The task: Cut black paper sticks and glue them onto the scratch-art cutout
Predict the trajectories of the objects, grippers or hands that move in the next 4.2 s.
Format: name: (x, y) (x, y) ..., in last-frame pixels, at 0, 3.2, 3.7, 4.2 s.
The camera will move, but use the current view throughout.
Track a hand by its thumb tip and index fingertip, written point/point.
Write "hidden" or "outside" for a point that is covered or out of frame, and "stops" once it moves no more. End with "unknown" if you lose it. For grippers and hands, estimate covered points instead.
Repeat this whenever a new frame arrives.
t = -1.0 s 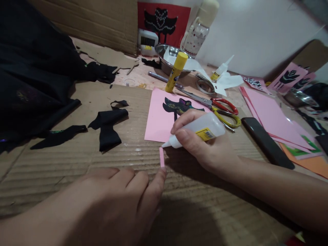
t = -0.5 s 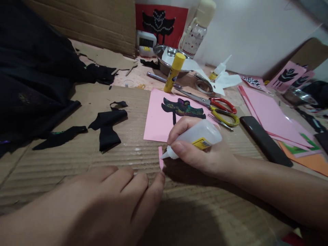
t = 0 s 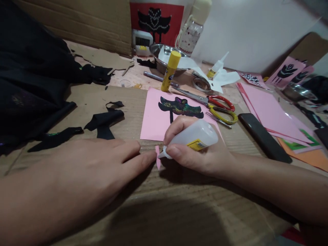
translucent white glue bottle: (192, 138) (192, 140) (191, 140) (196, 145)
right hand: (148, 160)/(172, 149) (150, 158)/(175, 143) (152, 152)/(173, 147) (155, 155)/(176, 151)

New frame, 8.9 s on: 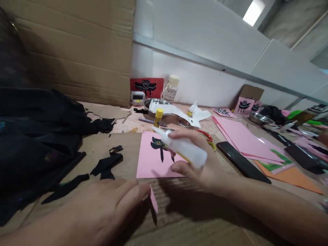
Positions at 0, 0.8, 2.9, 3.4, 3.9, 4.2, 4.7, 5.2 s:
translucent white glue bottle: (183, 148) (174, 121) (175, 119) stops
angular black fabric scrap: (107, 165) (107, 165) (107, 165) (107, 165) (107, 165) (107, 165) (106, 168) (145, 145)
right hand: (167, 167)/(169, 140) (170, 115)/(172, 112) (177, 110)/(178, 107) (175, 110)/(176, 108) (178, 109)/(177, 110) (183, 96)/(176, 98) (111, 155)/(120, 157) (152, 131)/(160, 136)

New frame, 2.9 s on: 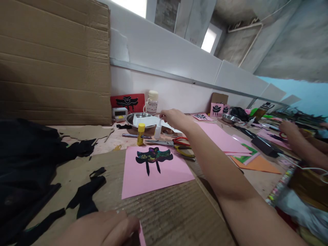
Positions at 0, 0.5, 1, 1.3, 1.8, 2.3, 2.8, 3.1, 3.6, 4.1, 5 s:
small pink paper strip: hidden hidden hidden (149, 238) (151, 233) (148, 233) (147, 236) (144, 229) (143, 228) (143, 230) (142, 226)
angular black fabric scrap: (87, 196) (87, 196) (87, 196) (87, 196) (86, 195) (124, 162) (177, 190) (169, 176) (166, 173) (165, 176) (172, 194)
right hand: (159, 121)/(159, 118) (157, 122)/(158, 119) (159, 121)/(159, 121) (160, 110)/(154, 112) (93, 179)/(103, 179) (130, 148)/(140, 150) (162, 167)/(168, 169) (170, 172)/(171, 166) (174, 167)/(174, 169) (171, 189)/(168, 178) (165, 182)/(164, 181)

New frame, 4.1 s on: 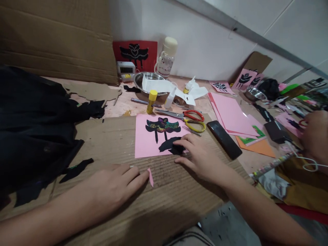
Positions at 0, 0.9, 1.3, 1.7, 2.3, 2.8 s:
small pink paper strip: (151, 178) (150, 176) (150, 176) (149, 177) (148, 172) (149, 172)
angular black fabric scrap: (171, 146) (175, 159) (181, 144) (171, 153) (170, 148) (154, 201)
right hand: (175, 157)/(174, 148) (170, 150)/(170, 149) (186, 144)/(180, 143) (185, 175)/(180, 166) (167, 166)/(166, 170) (151, 186)/(154, 192)

